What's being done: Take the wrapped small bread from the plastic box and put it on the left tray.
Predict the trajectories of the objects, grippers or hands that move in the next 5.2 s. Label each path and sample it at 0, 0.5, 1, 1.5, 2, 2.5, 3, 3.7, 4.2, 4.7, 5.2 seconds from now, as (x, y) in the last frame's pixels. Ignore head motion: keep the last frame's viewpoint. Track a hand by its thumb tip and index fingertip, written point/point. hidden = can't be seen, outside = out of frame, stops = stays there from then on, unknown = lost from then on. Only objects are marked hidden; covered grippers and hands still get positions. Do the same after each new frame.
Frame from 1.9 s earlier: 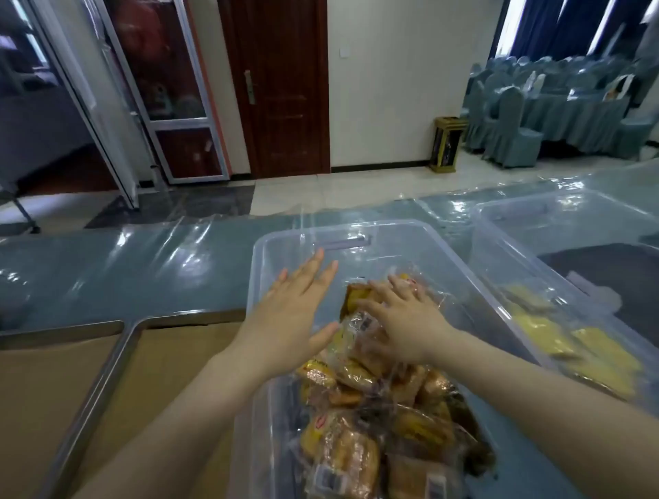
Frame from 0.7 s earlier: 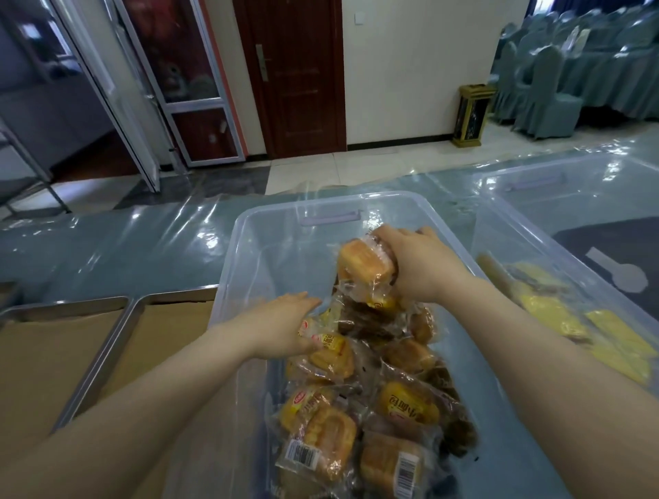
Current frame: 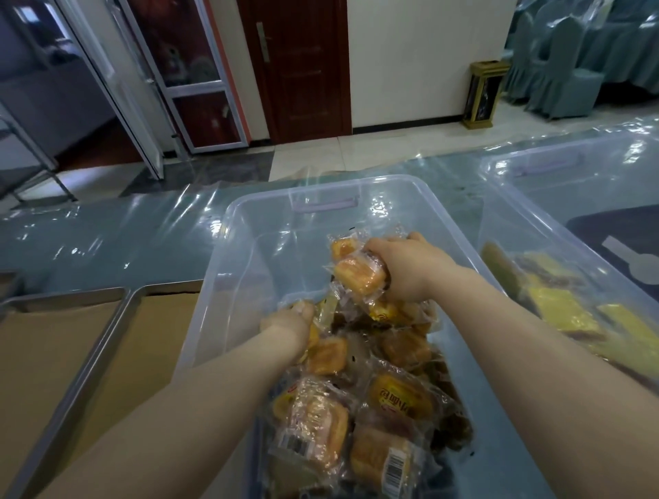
bunch of wrapped small breads: (362, 276) (363, 277) (356, 252) (181, 212) outside outside outside outside outside hidden hidden
pair of wrapped small breads with yellow labels: (307, 334) (308, 337) (301, 273) (97, 265) outside outside outside outside outside hidden hidden
left hand: (288, 342)/(309, 301) (296, 366)/(312, 316) (284, 279)/(299, 240) (85, 299)/outside outside outside outside outside outside outside (147, 329)/(161, 278)
right hand: (376, 292)/(361, 252) (373, 299)/(359, 256) (361, 266)/(354, 215) (183, 258)/(178, 196) outside outside outside outside outside outside (276, 325)/(280, 287)

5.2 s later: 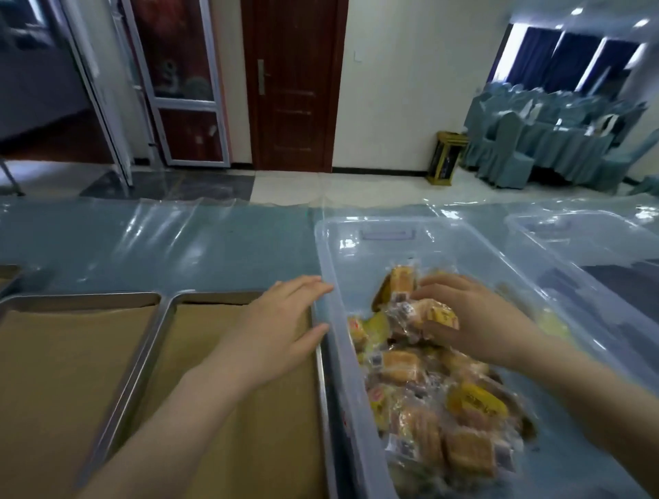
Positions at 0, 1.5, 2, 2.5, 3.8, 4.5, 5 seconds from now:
bunch of wrapped small breads: hidden (431, 298) (453, 303) (475, 301) (498, 352) (443, 273) outside
handful of wrapped small breads with barcodes: (410, 427) (410, 427) (410, 427) (410, 427) (414, 402) (346, 234) outside
left hand: (328, 318)/(337, 276) (389, 302)/(384, 275) (387, 305)/(380, 284) (393, 311)/(389, 284) (395, 405)/(409, 367) (329, 244)/(341, 180) outside
right hand: (417, 324)/(409, 294) (407, 317)/(392, 300) (434, 295)/(416, 283) (449, 284)/(435, 274) (452, 347)/(433, 336) (428, 247)/(406, 233) outside

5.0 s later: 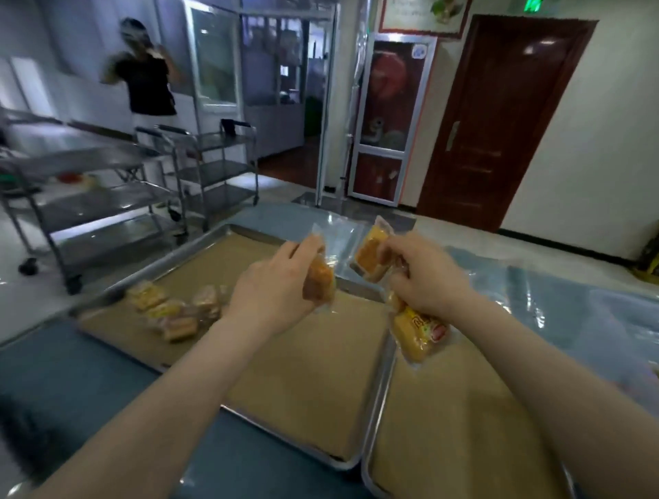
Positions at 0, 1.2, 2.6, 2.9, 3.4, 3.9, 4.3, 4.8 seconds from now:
bunch of wrapped small breads: (399, 293) (199, 278) (202, 301) hidden hidden hidden hidden hidden
handful of wrapped small breads with barcodes: (317, 278) (173, 271) (171, 300) hidden hidden hidden hidden hidden
left hand: (327, 300)/(322, 242) (182, 308)/(186, 267) (355, 401)/(375, 360) (455, 432)/(470, 388) (600, 390)/(616, 354) outside outside outside
right hand: (395, 273)/(378, 260) (203, 279)/(213, 269) (395, 419)/(404, 393) (517, 458)/(515, 426) outside outside outside outside

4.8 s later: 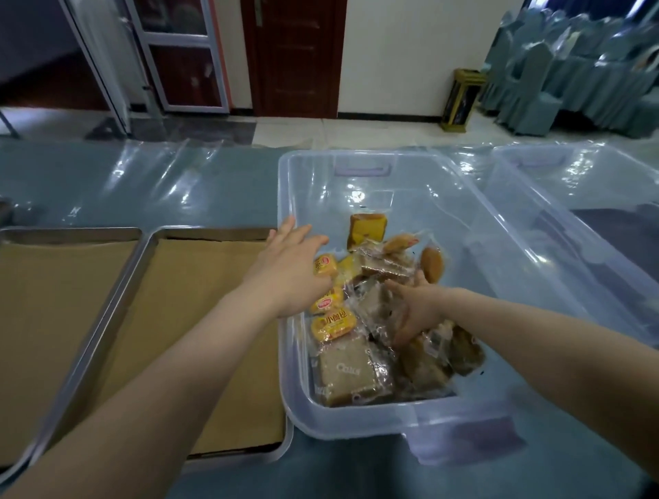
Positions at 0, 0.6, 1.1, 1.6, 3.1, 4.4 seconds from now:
bunch of wrapped small breads: (412, 309) (418, 273) (425, 288) (425, 291) (425, 281) outside
bunch of wrapped small breads with yellow labels: (329, 298) (329, 298) (335, 295) (335, 282) (332, 258) outside
left hand: (335, 271)/(330, 227) (358, 274)/(347, 237) (335, 334)/(328, 303) (342, 323)/(329, 266) (345, 286)/(340, 248) outside
right hand: (390, 346)/(384, 282) (406, 267)/(401, 227) (404, 288)/(400, 247) (402, 294)/(395, 247) (391, 283)/(388, 242) (16, 274)/(4, 192)

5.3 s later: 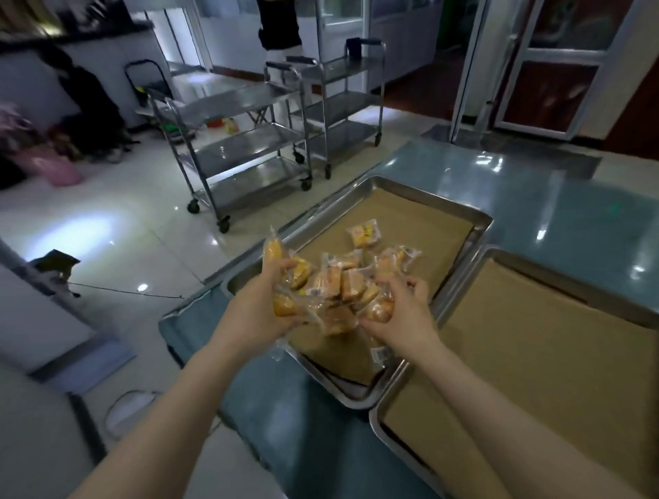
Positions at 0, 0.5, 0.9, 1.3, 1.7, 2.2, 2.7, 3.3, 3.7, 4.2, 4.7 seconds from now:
bunch of wrapped small breads: (383, 296) (355, 288) (333, 287) (333, 287) hidden hidden hidden hidden hidden hidden hidden
bunch of wrapped small breads with yellow labels: (281, 280) (291, 278) (295, 274) (295, 274) (295, 274) hidden hidden hidden hidden hidden hidden
left hand: (308, 319)/(296, 261) (314, 314)/(304, 240) (320, 310)/(326, 257) (347, 304)/(363, 252) (493, 332)/(533, 267) outside unknown
right hand: (357, 317)/(374, 277) (330, 342)/(351, 277) (333, 310)/(358, 273) (377, 318)/(405, 286) (538, 367)/(572, 327) outside unknown

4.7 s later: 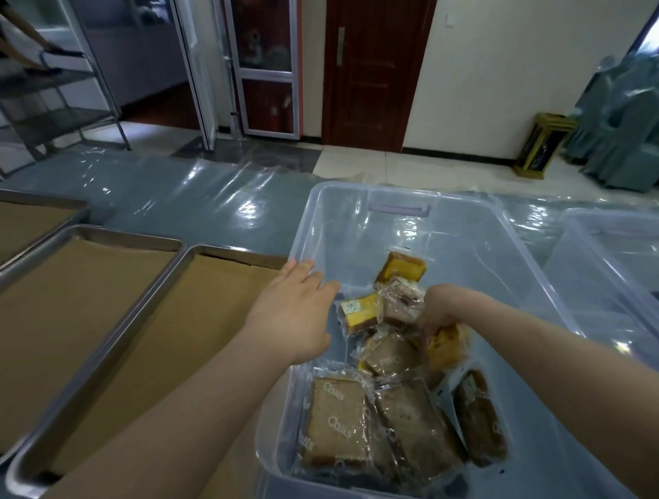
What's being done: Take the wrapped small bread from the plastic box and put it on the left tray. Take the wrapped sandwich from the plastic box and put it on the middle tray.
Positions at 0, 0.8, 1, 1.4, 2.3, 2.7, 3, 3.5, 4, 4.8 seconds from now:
small bunch of wrapped breads: (445, 345) (314, 238) (182, 235) outside outside outside outside outside hidden hidden
left hand: (338, 321)/(345, 268) (207, 260)/(166, 162) outside outside outside outside outside outside (195, 339)/(213, 273) (345, 322)/(350, 298)
right hand: (418, 336)/(434, 319) (274, 247)/(262, 223) (64, 248)/(34, 216) outside outside outside outside outside (331, 347)/(338, 315) (396, 395)/(388, 357)

